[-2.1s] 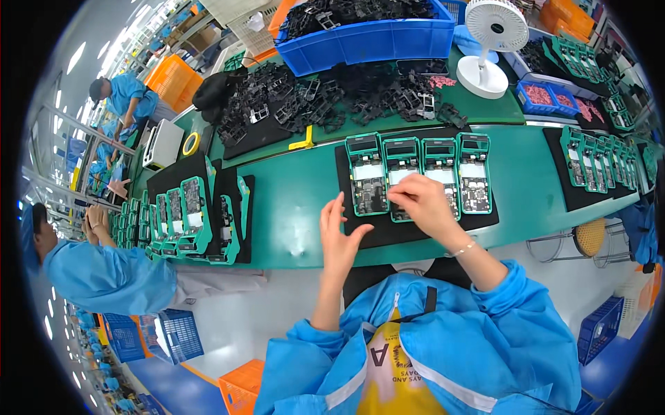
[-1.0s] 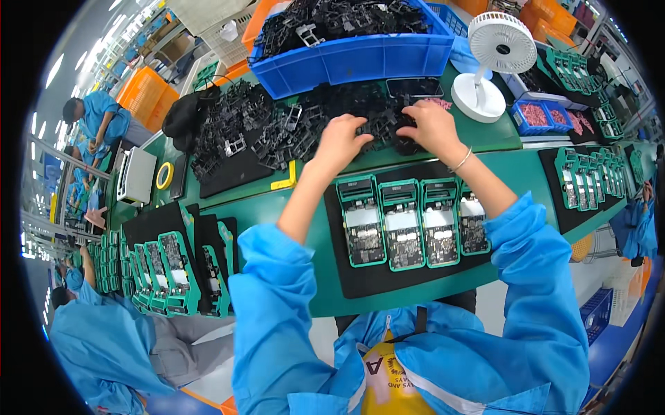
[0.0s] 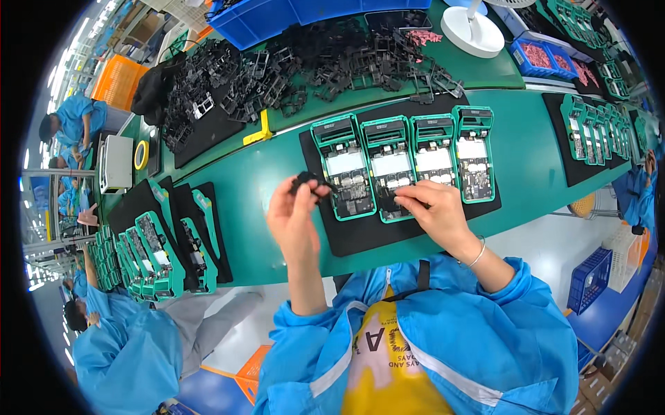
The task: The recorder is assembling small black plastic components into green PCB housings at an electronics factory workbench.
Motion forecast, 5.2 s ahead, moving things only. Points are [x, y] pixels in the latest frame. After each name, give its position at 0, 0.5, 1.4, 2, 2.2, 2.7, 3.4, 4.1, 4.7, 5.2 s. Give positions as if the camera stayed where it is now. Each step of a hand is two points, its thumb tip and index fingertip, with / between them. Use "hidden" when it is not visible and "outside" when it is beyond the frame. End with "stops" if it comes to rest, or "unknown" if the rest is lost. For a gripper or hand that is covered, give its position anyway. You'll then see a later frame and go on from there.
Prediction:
black tray with four green housings: [403, 176] [403, 176] [403, 176] [403, 176] [403, 176] [403, 176] [403, 176] [409, 170] [556, 145] [589, 128]
small black plastic bracket: [310, 184] [336, 204] [423, 220] [434, 195] [438, 193] [439, 195] [439, 195] [439, 195] hidden hidden
small black plastic bracket: hidden hidden hidden hidden hidden [410, 75] [471, 183] [462, 185] hidden hidden
left hand: [302, 190]/[297, 175] [329, 210]/[327, 198] [409, 227]/[417, 199] [359, 157]/[359, 138] [362, 122]/[365, 103] [377, 90]/[380, 72] [369, 76]/[371, 61] [316, 190]/[293, 172] [493, 159]/[458, 107] [574, 139]/[546, 105]
right hand: [401, 200]/[401, 195] [402, 207]/[404, 202] [430, 218]/[421, 202] [438, 204]/[435, 193] [443, 201]/[439, 185] [432, 102]/[418, 90] [478, 186]/[479, 180] [469, 177]/[486, 151] [571, 147]/[572, 131] [605, 124]/[609, 116]

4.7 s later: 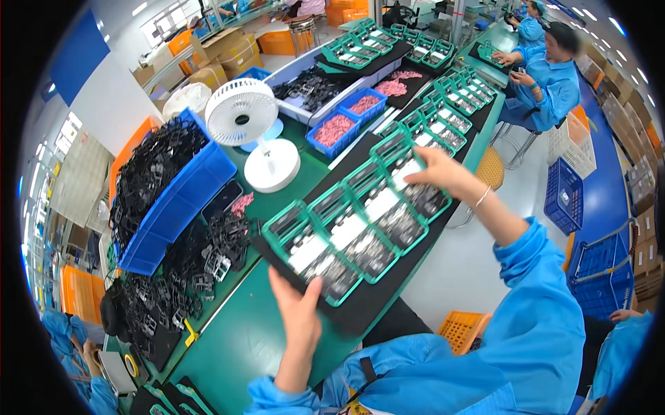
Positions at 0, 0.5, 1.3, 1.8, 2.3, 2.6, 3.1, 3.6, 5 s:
black tray with four green housings: [359, 226] [421, 139] [433, 127] stops
black tray with four green housings: outside outside outside outside outside outside [194, 408] [272, 378] [262, 362]
left hand: [321, 280]/[279, 257] [417, 159]/[375, 157] outside outside outside outside outside [321, 407]/[343, 391] [239, 368]/[232, 359]
right hand: [406, 182]/[400, 165] [448, 101]/[447, 87] [248, 331]/[236, 320] outside outside/[181, 413] outside/[170, 408] [171, 351]/[175, 353] [224, 320]/[225, 317] [307, 281]/[296, 274]

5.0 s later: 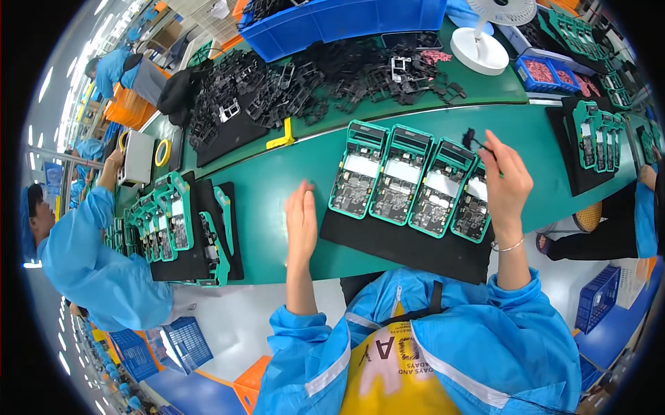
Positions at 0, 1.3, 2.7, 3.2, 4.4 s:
small black plastic bracket: [473, 140] [380, 226] stops
small black plastic bracket: hidden hidden [431, 142] [418, 221] hidden
small black plastic bracket: hidden hidden [352, 172] [350, 226] [454, 214]
left hand: [311, 198]/[305, 185] [373, 254]/[351, 220] [350, 164]/[347, 144] [349, 224]/[345, 204] [436, 245]/[447, 215]
right hand: [484, 155]/[485, 141] [398, 226]/[396, 217] [445, 141]/[440, 136] [426, 225]/[430, 224] [467, 225]/[464, 219]

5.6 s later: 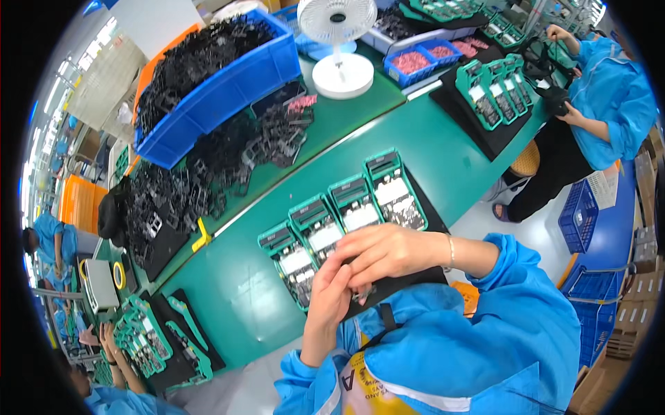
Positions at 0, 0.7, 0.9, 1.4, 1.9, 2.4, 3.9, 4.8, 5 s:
black tray with four green housings: [351, 230] [351, 230] [351, 230] [372, 215] [424, 164] [441, 156] [329, 188] stops
black tray with four green housings: [143, 337] [143, 337] [143, 337] [143, 337] [143, 337] [143, 337] [142, 323] [245, 268] [254, 258]
small black plastic bracket: [359, 290] [405, 221] [402, 222] [423, 194] [460, 151] hidden hidden hidden hidden
left hand: [342, 271]/[353, 248] [278, 275]/[252, 259] [288, 277]/[268, 259] [312, 259]/[286, 242] [384, 199]/[354, 183] [432, 163]/[402, 145] [114, 345]/[122, 357] [215, 300]/[206, 300] [229, 293]/[214, 290]
right hand: [368, 279]/[358, 283] [418, 222]/[415, 219] [412, 224]/[409, 219] [426, 198]/[423, 185] [465, 154]/[465, 149] [481, 141]/[478, 137] [142, 327]/[154, 301] [286, 248]/[282, 236] [297, 242]/[293, 227]

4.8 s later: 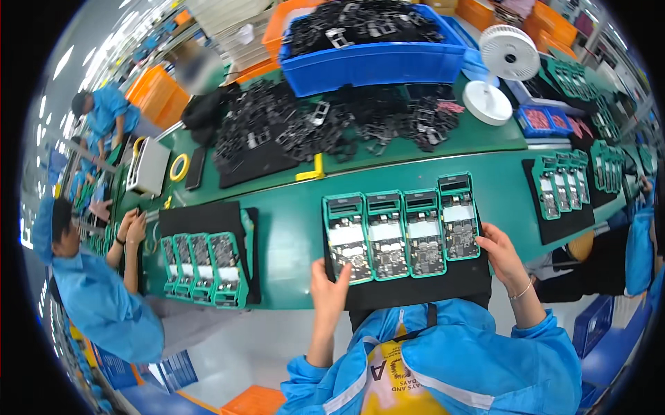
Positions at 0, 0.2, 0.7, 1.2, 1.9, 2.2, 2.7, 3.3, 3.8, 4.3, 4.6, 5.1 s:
small black plastic bracket: hidden hidden hidden [411, 145] [369, 257] stops
small black plastic bracket: hidden hidden hidden [339, 150] [320, 241] [327, 241] [330, 240] [405, 233] [406, 251] [405, 254] stops
small black plastic bracket: hidden hidden hidden hidden hidden hidden hidden hidden hidden [369, 166] [372, 182] [428, 212]
left hand: [348, 268]/[329, 262] [364, 266]/[342, 255] [360, 163]/[350, 154] [341, 158]/[330, 141] [322, 251]/[317, 237] [329, 252]/[323, 236] [332, 253]/[326, 235] [353, 172]/[350, 157] [355, 159]/[356, 157] [356, 175]/[359, 160] [360, 194]/[361, 177] [416, 237]/[413, 215]
right hand: [478, 238]/[471, 226] [478, 237]/[473, 221] [416, 151]/[411, 141] [419, 151]/[417, 144] [390, 258]/[381, 256] [383, 263]/[378, 265] [381, 264]/[374, 264] [417, 237]/[415, 229] [414, 259]/[411, 254] [411, 266]/[414, 258] [411, 263]/[413, 260] [423, 220]/[421, 213]

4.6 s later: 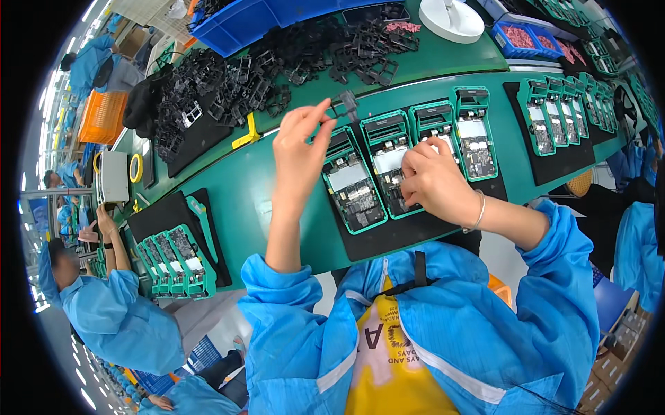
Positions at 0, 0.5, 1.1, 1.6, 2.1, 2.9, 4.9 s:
black tray with four green housings: [409, 168] [409, 168] [409, 168] [409, 168] [409, 168] [416, 168] [587, 125]
black tray with four green housings: [173, 255] [173, 255] [173, 255] [173, 255] [173, 255] [173, 255] [218, 225]
small black plastic bracket: [344, 106] [427, 135] [444, 183] [441, 185] [447, 185] [447, 185] hidden
small black plastic bracket: hidden hidden [342, 71] [336, 75] [442, 144] [479, 164] hidden
left hand: [331, 124]/[328, 101] [415, 169]/[409, 140] [347, 84]/[345, 70] [329, 69]/[332, 64] [435, 154]/[432, 103] [342, 208]/[309, 186] [148, 255]/[147, 230]
right hand: [412, 201]/[414, 197] [422, 145]/[416, 137] [453, 188]/[448, 181] [452, 195]/[452, 191] [454, 152]/[450, 140] [479, 173]/[491, 136] [287, 218]/[288, 189]

